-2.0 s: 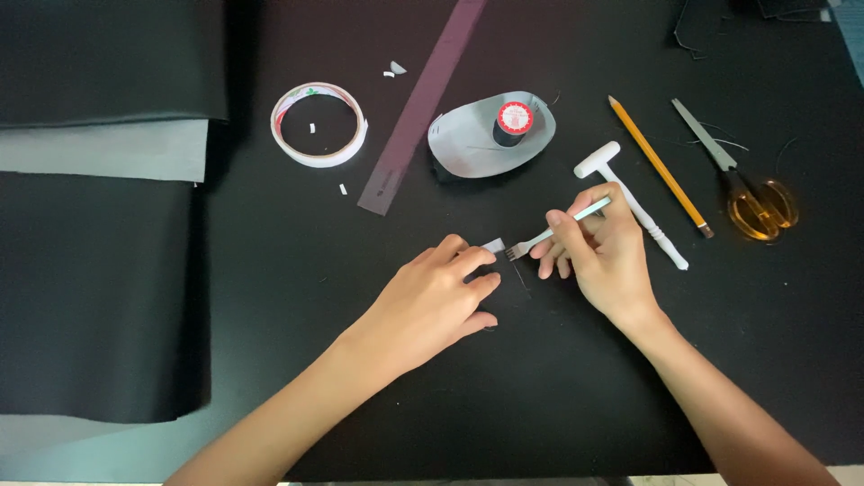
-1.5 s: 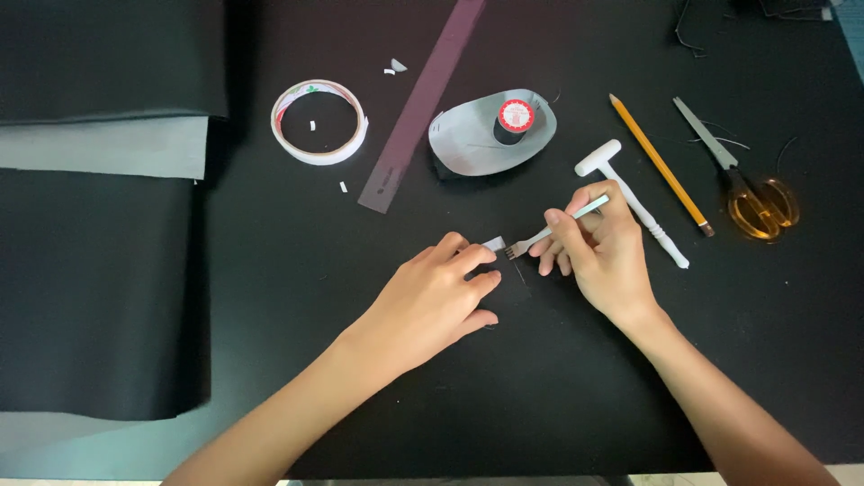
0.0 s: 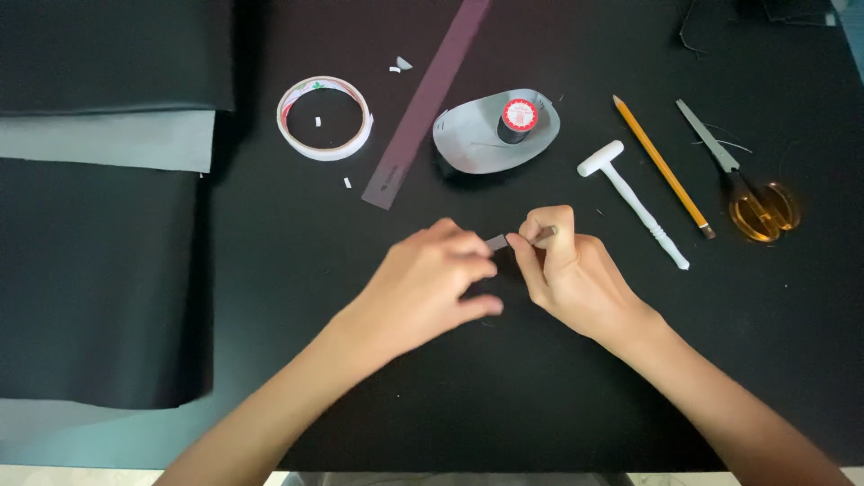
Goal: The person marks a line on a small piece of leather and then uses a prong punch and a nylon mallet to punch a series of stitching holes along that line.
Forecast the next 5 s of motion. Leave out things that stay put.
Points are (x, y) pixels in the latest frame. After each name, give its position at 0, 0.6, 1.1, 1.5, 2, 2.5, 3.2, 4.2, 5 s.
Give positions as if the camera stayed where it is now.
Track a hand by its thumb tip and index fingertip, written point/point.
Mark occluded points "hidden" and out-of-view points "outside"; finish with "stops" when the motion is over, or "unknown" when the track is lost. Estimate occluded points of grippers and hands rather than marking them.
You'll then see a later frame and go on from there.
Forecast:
metal prong punch: (536, 239) (524, 245) (528, 244) (534, 237) (555, 234) stops
left hand: (493, 303)/(488, 275) (535, 248)/(536, 231) (531, 243)/(533, 240) (538, 233)/(541, 231) (494, 303)/(498, 274) (495, 313)/(502, 278) stops
right hand: (522, 243)/(527, 235) (519, 248)/(523, 254) (527, 244)/(531, 259) (522, 239)/(528, 252) (519, 251)/(521, 238) stops

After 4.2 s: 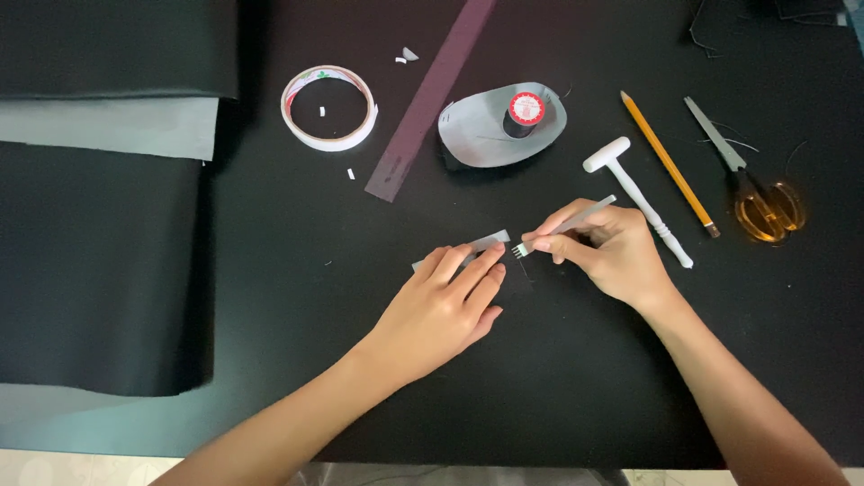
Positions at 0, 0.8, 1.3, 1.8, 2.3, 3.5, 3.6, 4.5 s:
metal prong punch: (564, 225) (563, 226) (560, 229) (558, 229) (553, 232) (534, 232) stops
small black leather piece: (474, 271) (474, 271) (474, 271) (474, 271) (474, 271) (462, 235) (462, 245) (475, 274)
left hand: (497, 309)/(505, 273) (498, 311)/(505, 273) (497, 311)/(504, 275) (496, 311)/(505, 275) (494, 311)/(503, 273) (475, 303)/(500, 283) (490, 315)/(512, 294) (489, 301)/(496, 291)
right hand: (528, 245)/(531, 238) (526, 243)/(529, 234) (524, 251)/(527, 240) (528, 246)/(527, 239) (523, 248)/(519, 246) (515, 255)/(514, 252) stops

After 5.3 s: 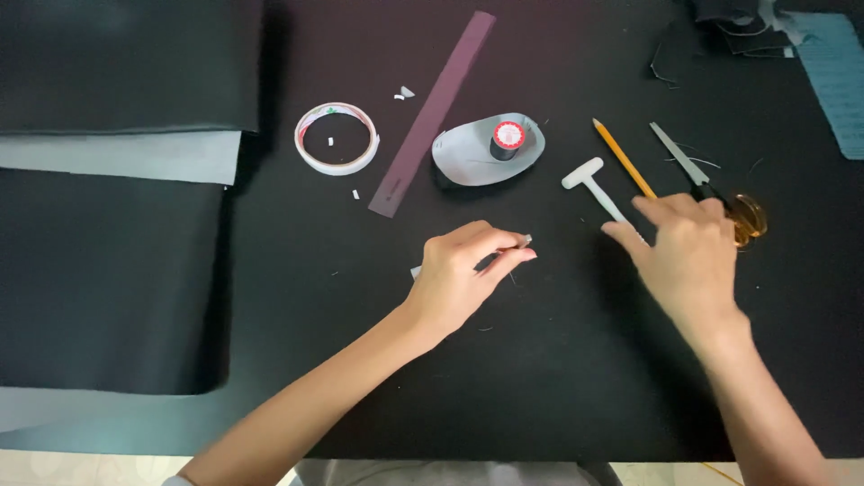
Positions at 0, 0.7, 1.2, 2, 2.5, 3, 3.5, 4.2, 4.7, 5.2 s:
white nylon mallet: (613, 212) (614, 232) (602, 238) (615, 266) (613, 265) (611, 265) (606, 276) (621, 280) (611, 280) (611, 287)
right hand: (611, 226)/(639, 199) (637, 263)/(623, 224) (631, 269)/(616, 253) (643, 296)/(645, 287) (639, 300)/(636, 296) (634, 308)/(624, 298) (621, 309)/(623, 300) (629, 321)/(628, 309) (623, 319)/(629, 311) (620, 327)/(636, 329)

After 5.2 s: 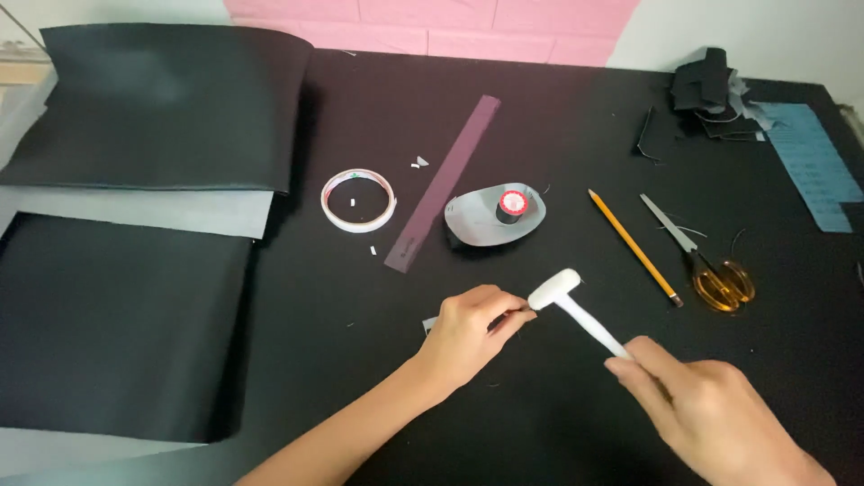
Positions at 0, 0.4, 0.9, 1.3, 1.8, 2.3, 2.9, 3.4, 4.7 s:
white nylon mallet: (609, 342) (748, 357) (691, 221) (619, 263) (607, 256) (636, 247) (591, 268) (597, 266) (590, 306)
right hand: (619, 381)/(635, 383) (723, 360)/(701, 362) (644, 254)/(655, 265) (641, 177)/(651, 259) (629, 164)/(622, 231) (675, 161)/(661, 248) (562, 229)/(588, 238) (615, 195)/(606, 267) (519, 306)/(515, 295)

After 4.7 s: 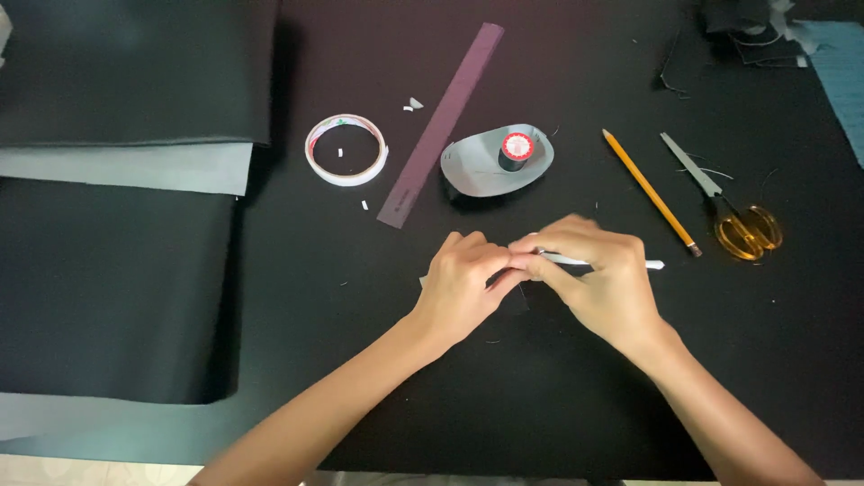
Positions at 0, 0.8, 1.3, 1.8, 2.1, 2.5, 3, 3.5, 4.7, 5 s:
metal prong punch: (521, 259) (528, 267) (556, 241) (547, 245) (541, 246) (539, 247) (540, 249) (547, 249) (586, 249) (586, 250)
small black leather piece: (475, 294) (476, 294) (489, 283) (498, 287) (499, 287) (499, 286) (501, 289) (498, 284) (515, 292) (516, 294)
left hand: (524, 268)/(514, 267) (495, 269)/(489, 247) (528, 329)/(518, 267) (525, 297)/(529, 248) (522, 289)/(523, 239) (519, 286)/(520, 239) (523, 291)/(525, 231) (521, 293)/(522, 251) (537, 284)/(525, 282) (539, 287)/(516, 280)
right hand: (518, 263)/(513, 251) (514, 279)/(508, 273) (528, 272)/(540, 259) (540, 243)/(528, 246) (539, 246)/(523, 248) (540, 255)/(525, 248) (538, 260)/(521, 247) (537, 253)/(532, 236) (554, 273)/(578, 248) (551, 275)/(575, 253)

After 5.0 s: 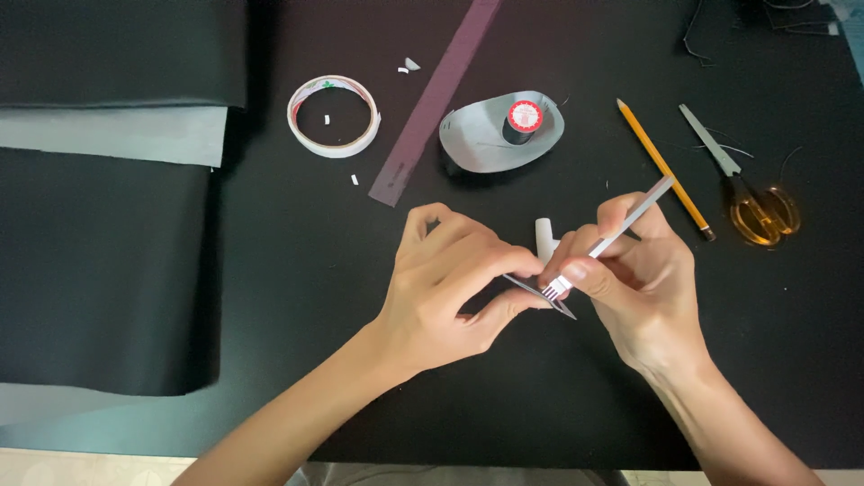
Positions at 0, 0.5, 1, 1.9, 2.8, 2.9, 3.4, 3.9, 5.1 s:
metal prong punch: (607, 239) (597, 240) (594, 229) (622, 203) (604, 230) (601, 235) (587, 254) (568, 258) (565, 254)
small black leather piece: (529, 290) (530, 303) (524, 275) (515, 280) (467, 272) stops
left hand: (554, 280)/(528, 273) (556, 288)/(524, 297) (554, 281)/(538, 261) (534, 273)/(528, 271) (478, 313)/(483, 262) (475, 311)/(479, 266) (484, 329)/(492, 288) (462, 301)/(487, 287) (464, 311)/(488, 287)
right hand: (566, 265)/(594, 241) (558, 277)/(584, 252) (570, 245)/(580, 231) (618, 197)/(611, 192) (559, 238)/(581, 233) (552, 241)/(571, 238) (549, 264)/(553, 265) (551, 255)/(549, 265) (552, 248)/(546, 260)

